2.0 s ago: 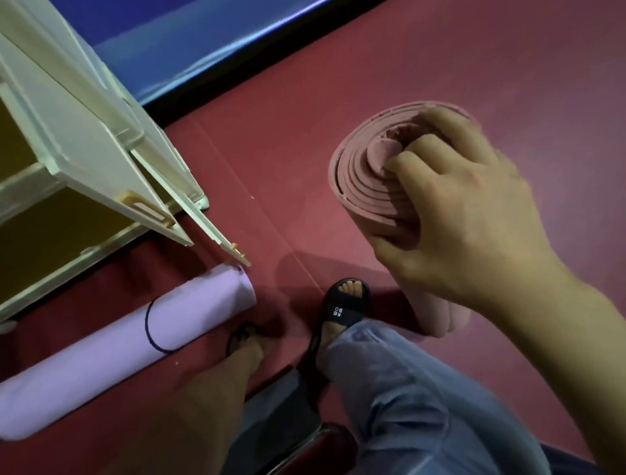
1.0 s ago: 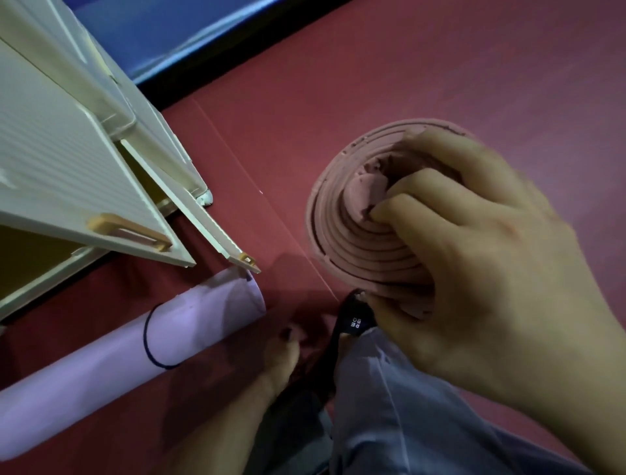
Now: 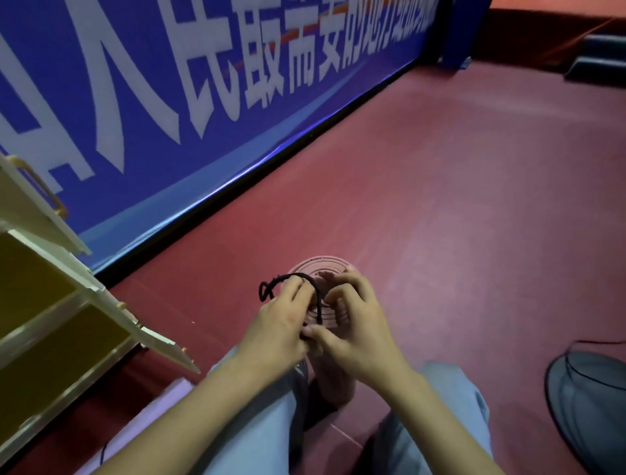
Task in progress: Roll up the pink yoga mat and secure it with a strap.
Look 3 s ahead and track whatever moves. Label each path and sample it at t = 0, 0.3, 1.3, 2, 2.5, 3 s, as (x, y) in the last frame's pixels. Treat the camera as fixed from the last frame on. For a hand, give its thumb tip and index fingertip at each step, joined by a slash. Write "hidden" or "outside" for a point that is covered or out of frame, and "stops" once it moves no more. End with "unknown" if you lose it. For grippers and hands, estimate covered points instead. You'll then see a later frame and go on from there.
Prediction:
pink yoga mat: (328, 328) (330, 331) (331, 340) (335, 330) (341, 340) (344, 364)
black elastic strap: (293, 281) (315, 304) (335, 327) (319, 322) (340, 340) (339, 300)
left hand: (305, 339)/(313, 302) (296, 350)/(323, 314) (295, 342)/(322, 314) (278, 311)/(283, 317) (288, 323)/(297, 295) (306, 300)/(309, 322)
right hand: (304, 327)/(326, 301) (341, 340)/(333, 310) (354, 359)/(363, 290) (341, 374)/(371, 303) (392, 352)/(371, 319) (380, 322)/(381, 327)

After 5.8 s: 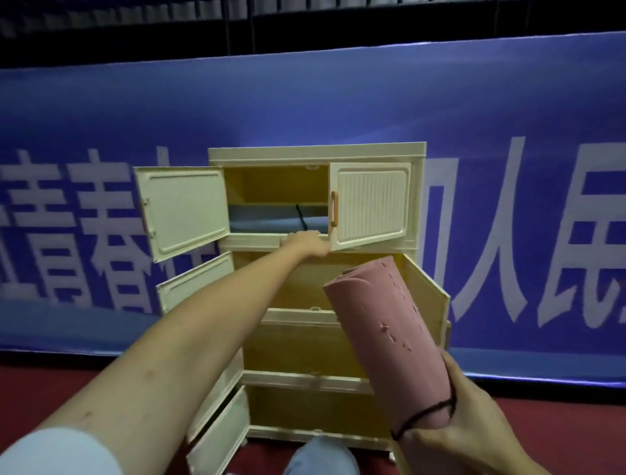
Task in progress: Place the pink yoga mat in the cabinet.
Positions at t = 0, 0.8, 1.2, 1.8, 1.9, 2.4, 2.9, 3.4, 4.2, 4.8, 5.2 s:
pink yoga mat: (406, 377) (314, 343) (329, 347) (350, 351) (353, 352) (327, 357) (336, 357) (328, 335) (317, 297) (319, 285) (316, 279)
black elastic strap: (425, 413) (315, 350) (330, 354) (349, 360) (352, 360) (331, 348) (331, 312) (305, 288) (280, 282) (299, 270) (301, 271)
cream ribbed cabinet door: (184, 211) (204, 208) (234, 204) (264, 200) stops
cream ribbed cabinet door: (370, 204) (342, 200) (353, 199) (363, 199) stops
left hand: (329, 245)/(315, 244) (208, 209)/(196, 200) unknown
right hand: (417, 442)/(450, 342) (298, 367)/(332, 313) unknown

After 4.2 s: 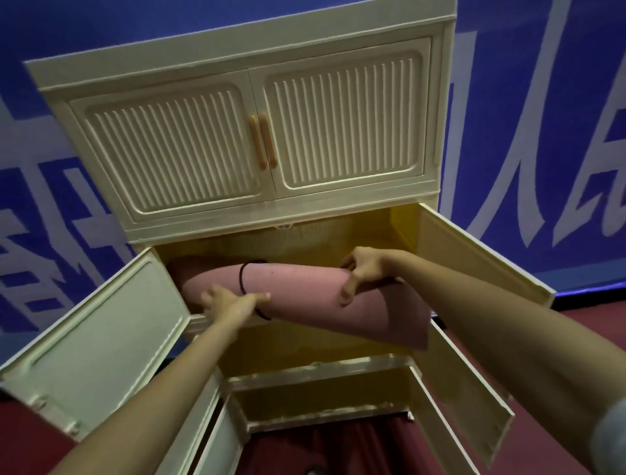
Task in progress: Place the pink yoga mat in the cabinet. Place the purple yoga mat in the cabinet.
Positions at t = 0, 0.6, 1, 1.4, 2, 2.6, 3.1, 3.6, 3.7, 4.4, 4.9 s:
pink yoga mat: (303, 294) (302, 267) (296, 257) (298, 274) (298, 276) (295, 290) (295, 290) hidden hidden hidden hidden
black elastic strap: (244, 282) (269, 251) (272, 249) (280, 271) (276, 279) (276, 279) hidden hidden hidden hidden hidden
cream ribbed cabinet door: (98, 348) (98, 348) (98, 348) (98, 348) (98, 348) (173, 306) (232, 278) (231, 272) stops
cream ribbed cabinet door: (479, 264) (479, 264) (479, 264) (479, 264) (479, 264) (411, 260) (368, 262) (363, 249) (358, 260) stops
left hand: (270, 295)/(220, 282) (281, 298)/(262, 277) (280, 284)/(263, 271) (297, 294)/(274, 278) (266, 280)/(245, 263) (168, 329)/(158, 334) (255, 234)/(247, 255) (270, 252)/(278, 263) (298, 277)/(309, 291) outside outside
right hand: (341, 303)/(341, 271) (337, 292)/(326, 245) (337, 272)/(330, 238) (349, 282)/(331, 247) (345, 273)/(349, 252) (402, 269)/(402, 280) (347, 226)/(364, 244) (322, 259)/(320, 259) (318, 293)/(308, 299) outside outside

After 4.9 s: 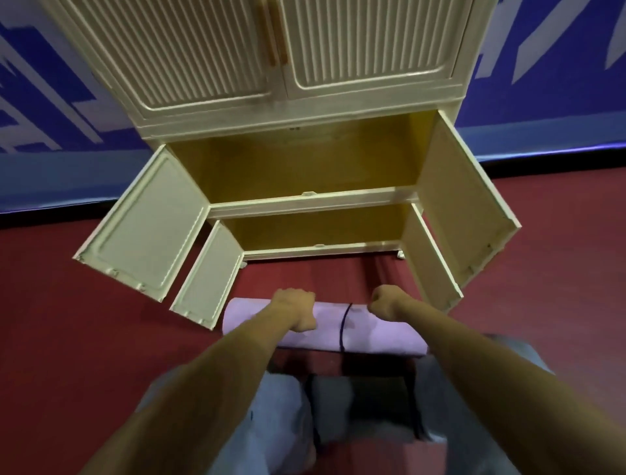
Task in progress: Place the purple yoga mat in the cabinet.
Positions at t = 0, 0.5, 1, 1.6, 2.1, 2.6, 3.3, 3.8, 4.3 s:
purple yoga mat: (328, 328) (320, 321) (322, 269) (300, 239) (304, 210) (310, 180) (297, 172) (312, 169) (313, 166)
left hand: (313, 322)/(307, 303) (348, 351)/(350, 299) (338, 296)/(319, 257) (347, 210)/(301, 189) (364, 162)/(326, 164) (308, 208)/(290, 164) (289, 197)/(278, 172) (279, 182)/(285, 143) (286, 177)/(281, 148)
right hand: (371, 308)/(376, 308) (365, 275)/(376, 280) (351, 235)/(354, 237) (343, 244)/(344, 247) (312, 239)/(314, 236) (284, 228)/(292, 207) (337, 182)/(333, 136) (344, 188)/(338, 157) (339, 181)/(334, 143)

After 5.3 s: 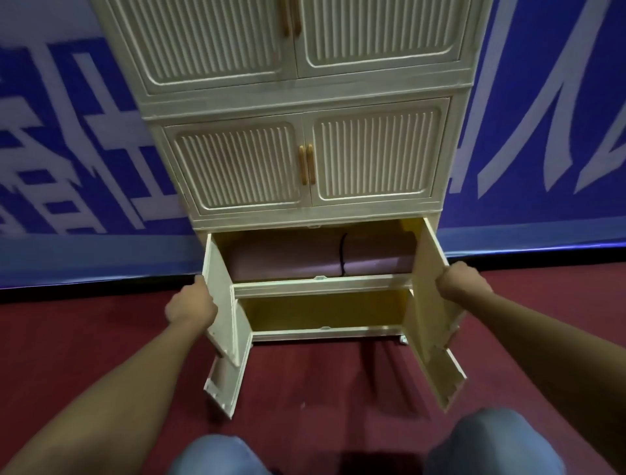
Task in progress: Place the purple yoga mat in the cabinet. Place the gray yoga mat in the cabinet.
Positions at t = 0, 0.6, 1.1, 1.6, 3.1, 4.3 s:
gray yoga mat: outside outside outside outside outside (323, 377)
cream ribbed cabinet door: (221, 297) (254, 277) (264, 254) stops
cream ribbed cabinet door: (435, 289) (378, 264) (373, 249) (368, 251) stops
left hand: (209, 301)/(200, 287) (269, 250)/(265, 266) (328, 262)/(326, 259) (335, 424)/(324, 416) outside/(334, 453) (346, 396)/(322, 353)
right hand: (449, 280)/(457, 278) (362, 242)/(375, 252) (351, 258)/(348, 254) (385, 385)/(387, 388) (350, 410)/(354, 405) (361, 363)/(369, 315)

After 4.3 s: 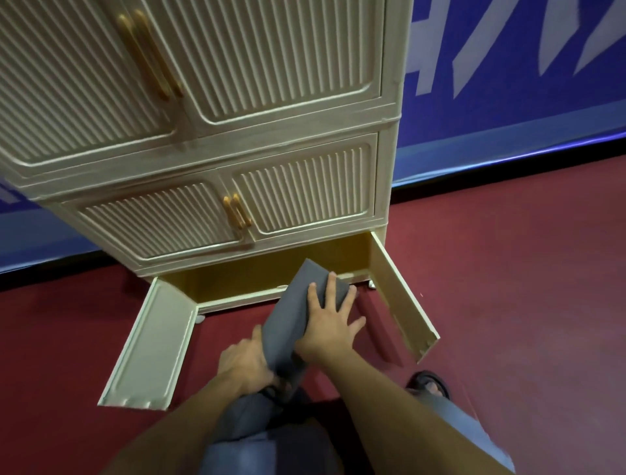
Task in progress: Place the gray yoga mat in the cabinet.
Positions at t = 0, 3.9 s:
gray yoga mat: (279, 348) (282, 264)
left hand: (291, 387)/(263, 333) (276, 302)/(277, 272)
right hand: (305, 344)/(313, 279) (306, 277)/(302, 250)

